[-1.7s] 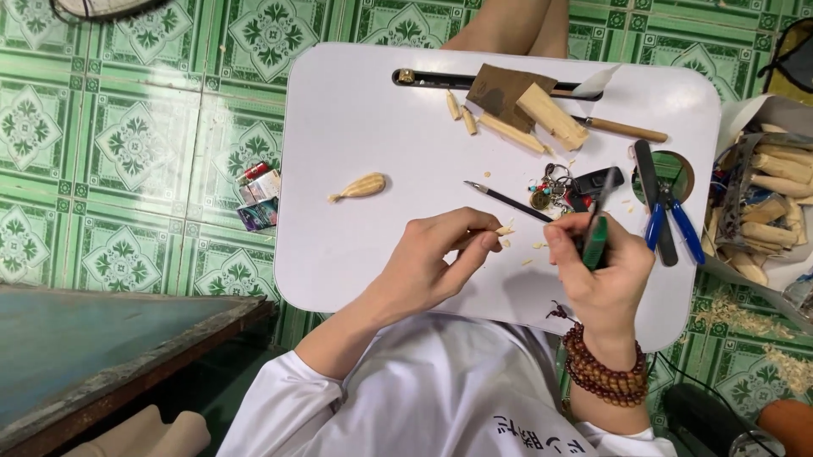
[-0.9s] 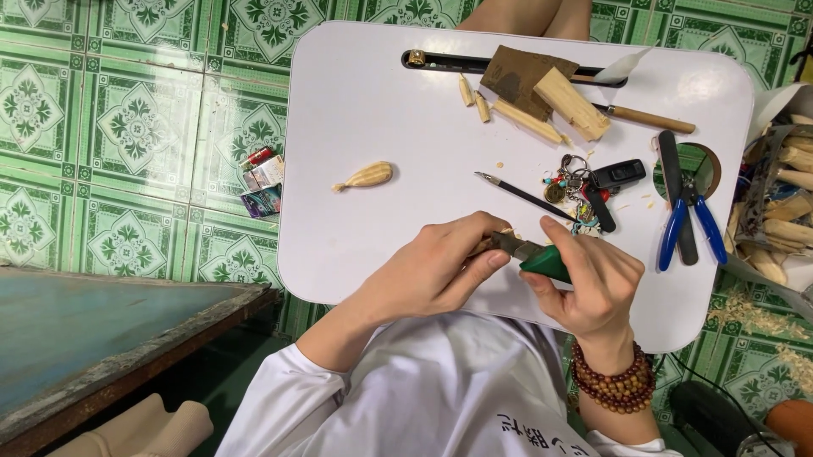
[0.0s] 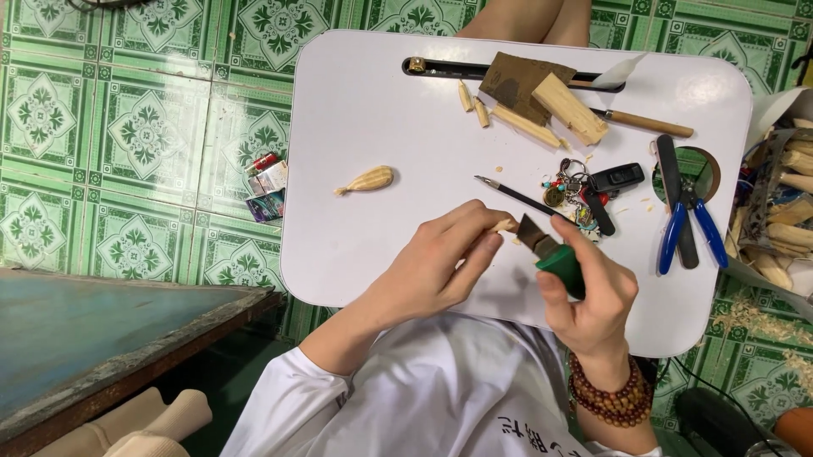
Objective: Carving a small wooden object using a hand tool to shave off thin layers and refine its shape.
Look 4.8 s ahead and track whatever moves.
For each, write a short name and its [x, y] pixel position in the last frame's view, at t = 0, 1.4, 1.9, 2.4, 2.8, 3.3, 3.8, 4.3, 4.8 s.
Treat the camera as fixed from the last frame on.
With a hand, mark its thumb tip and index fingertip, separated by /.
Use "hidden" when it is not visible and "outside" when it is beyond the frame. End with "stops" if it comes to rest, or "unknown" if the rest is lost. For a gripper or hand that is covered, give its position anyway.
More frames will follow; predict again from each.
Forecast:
green-handled utility knife: [553, 256] [608, 378] [648, 411] [695, 451] [609, 284] [651, 287] [635, 274] [630, 285] [621, 282]
slender wooden fish carving with forked tail: [503, 226] [493, 217] [525, 237] [535, 251] [539, 250] [576, 246] [547, 246] [544, 243] [533, 237]
left hand: [494, 235]/[518, 225] [492, 205]/[504, 205] [527, 240]/[528, 232] [535, 240]/[531, 241] [531, 248]/[523, 237] [488, 229]/[489, 228] [512, 248]/[516, 219] [490, 233]/[498, 212] [504, 234]/[504, 199]
right hand: [543, 273]/[560, 224] [566, 407]/[521, 407] unknown

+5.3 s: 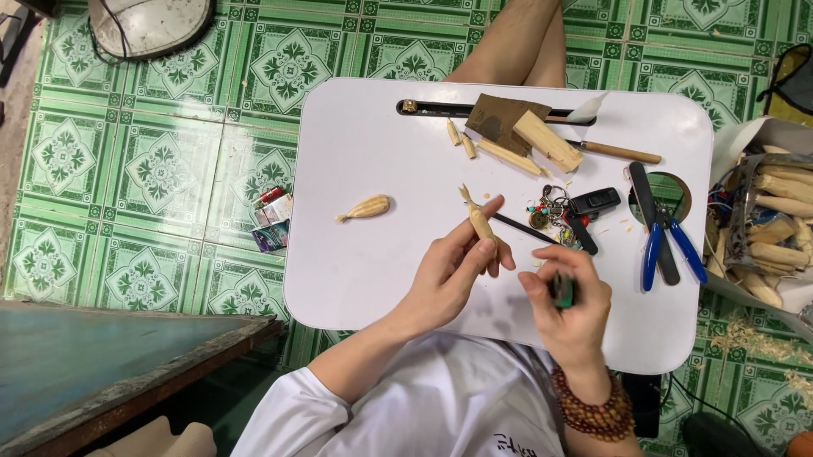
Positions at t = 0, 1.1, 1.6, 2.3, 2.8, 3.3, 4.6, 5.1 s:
green-handled utility knife: [563, 288] [526, 267] [536, 261] [526, 262] [519, 265] [521, 268] [516, 255] [515, 261]
slender wooden fish carving with forked tail: [479, 220] [516, 227] [504, 242] [509, 231] [515, 228] [514, 233] [510, 217] [508, 225]
left hand: [491, 241]/[508, 212] [497, 258]/[518, 205] [516, 256]/[518, 218] [506, 253]/[515, 212] [496, 254]/[513, 209] [506, 270]/[516, 210] [496, 249]/[515, 199] [493, 258]/[510, 209]
right hand: [523, 268]/[535, 256] [516, 285]/[532, 236] [514, 278]/[544, 231] [507, 275]/[538, 232] [499, 276]/[525, 230] [505, 271]/[529, 238] [501, 268]/[525, 225] [499, 275]/[522, 231]

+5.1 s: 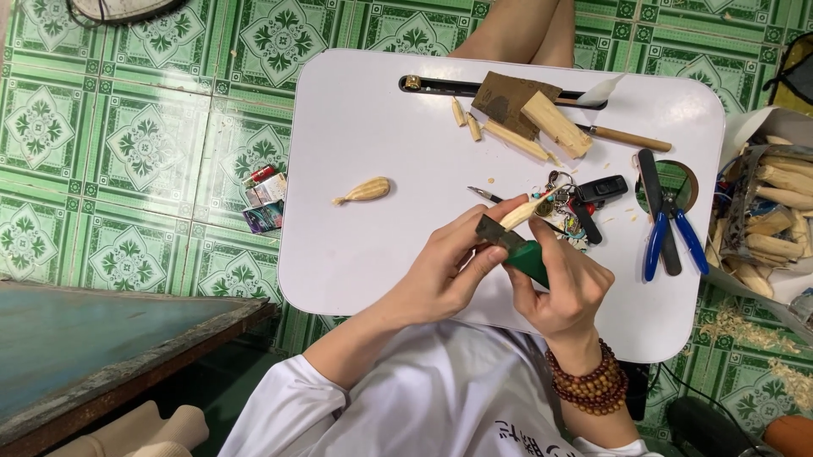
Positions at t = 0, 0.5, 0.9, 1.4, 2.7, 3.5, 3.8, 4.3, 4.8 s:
green-handled utility knife: [522, 251] [517, 255] [519, 257] [520, 251] [537, 258] [528, 275] stops
slender wooden fish carving with forked tail: [520, 215] [500, 213] [496, 212] [508, 211] [515, 220] [515, 232] [512, 232] [505, 232] [503, 229]
left hand: [502, 248]/[523, 198] [473, 241]/[509, 191] [468, 250]/[505, 190] [485, 238]/[511, 190] [488, 243]/[505, 252] [480, 267]/[499, 258] [482, 268]/[493, 263] stops
right hand: [505, 266]/[530, 220] [507, 267]/[520, 224] [507, 273]/[525, 224] [504, 268]/[529, 220] [531, 282]/[545, 242] [520, 297]/[536, 257] stops

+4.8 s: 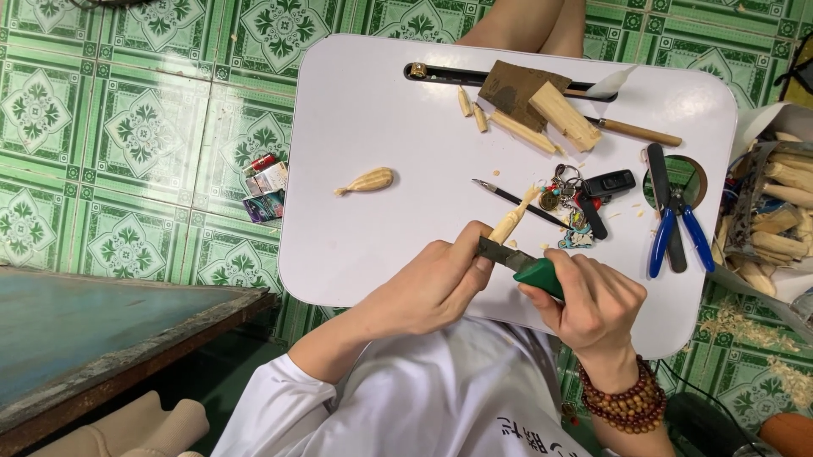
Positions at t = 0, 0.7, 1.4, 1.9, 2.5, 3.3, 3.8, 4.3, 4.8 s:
green-handled utility knife: [532, 269] [524, 261] [518, 265] [563, 240] [556, 236] [530, 258] [546, 247] [531, 253] [530, 249]
slender wooden fish carving with forked tail: [509, 223] [510, 213] [508, 227] [508, 232] [509, 249] [518, 219] [509, 218] [525, 216] [526, 212]
left hand: [484, 258]/[494, 259] [484, 252]/[495, 260] [495, 264]/[488, 255] [494, 235]/[519, 218] [491, 259]/[503, 239] [496, 251]/[522, 211] [505, 237]/[519, 220] [509, 242]/[527, 203] [520, 242]/[533, 195]
right hand: [522, 291]/[545, 251] [516, 282]/[528, 248] [517, 288]/[513, 253] [520, 258]/[516, 236] [517, 253]/[525, 241] [516, 278]/[539, 232] [526, 261]/[562, 220] [512, 268]/[542, 223] [510, 267]/[543, 217]

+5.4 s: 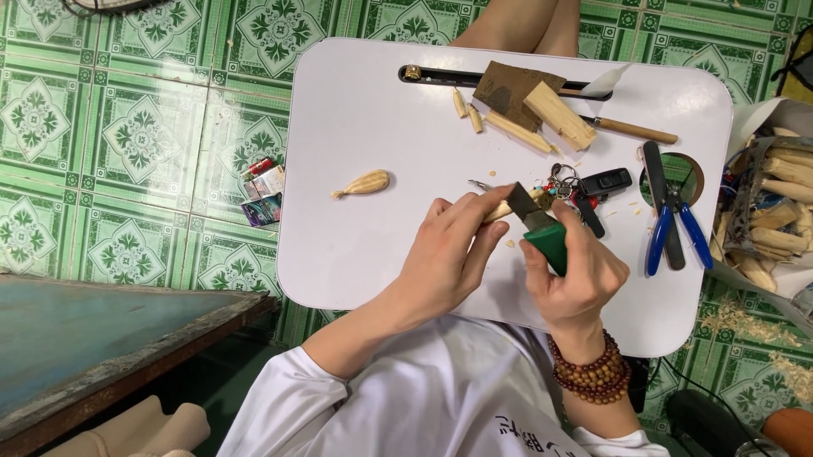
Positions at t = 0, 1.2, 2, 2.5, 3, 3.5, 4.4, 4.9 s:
green-handled utility knife: [544, 232] [677, 173] [599, 242] [613, 236] [599, 212] [622, 204] [619, 230] [618, 227]
slender wooden fish carving with forked tail: [506, 208] [562, 198] [596, 243] [606, 215] [598, 204] [603, 184] [620, 196] [621, 216]
left hand: [503, 223]/[517, 191] [532, 220]/[574, 194] [561, 311]/[653, 199] [578, 264]/[632, 190] [576, 296]/[639, 168] [572, 262]/[628, 169] [585, 246]/[641, 177] [595, 274]/[659, 182]
right hand: [523, 246]/[558, 208] [597, 185]/[613, 158] [568, 288]/[611, 201] [576, 272]/[633, 205] [570, 256]/[623, 172] [573, 250]/[638, 175] [579, 257]/[634, 194] [575, 260]/[637, 190]

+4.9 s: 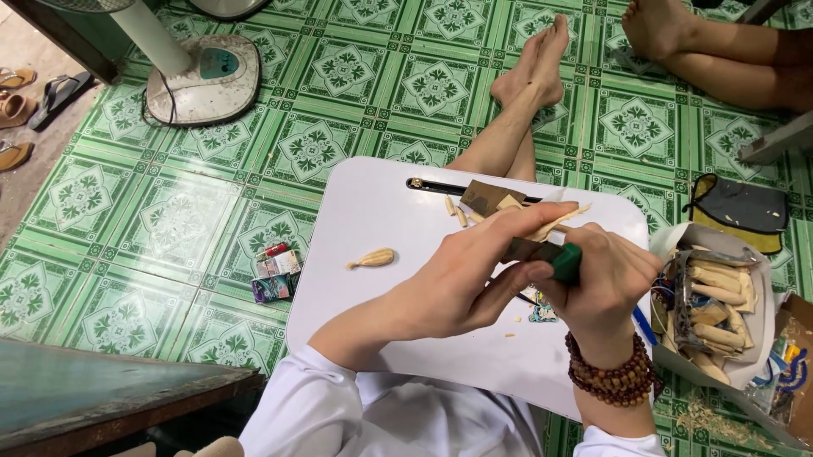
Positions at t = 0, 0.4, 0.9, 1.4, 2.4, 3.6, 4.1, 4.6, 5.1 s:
green-handled utility knife: [559, 258] [561, 256] [564, 259] [563, 266] [617, 254] [555, 265] [558, 264] [562, 273] [565, 270]
slender wooden fish carving with forked tail: [549, 227] [547, 229] [552, 237] [546, 247] [541, 227] [543, 236] [545, 235] [555, 251] [550, 256]
left hand: [541, 265]/[563, 207] [541, 256]/[551, 214] [550, 271]/[559, 229] [546, 285]/[565, 233] [524, 250]/[555, 189] [533, 273]/[555, 219] [538, 268]/[552, 221] [545, 290]/[568, 232] [542, 282]/[553, 246]
right hand: [533, 276]/[569, 238] [537, 265]/[567, 239] [544, 270]/[567, 251] [542, 289]/[574, 255] [596, 276]/[592, 237] [530, 283]/[569, 244] [532, 277]/[570, 242] [536, 291]/[569, 249] [535, 287]/[575, 254]

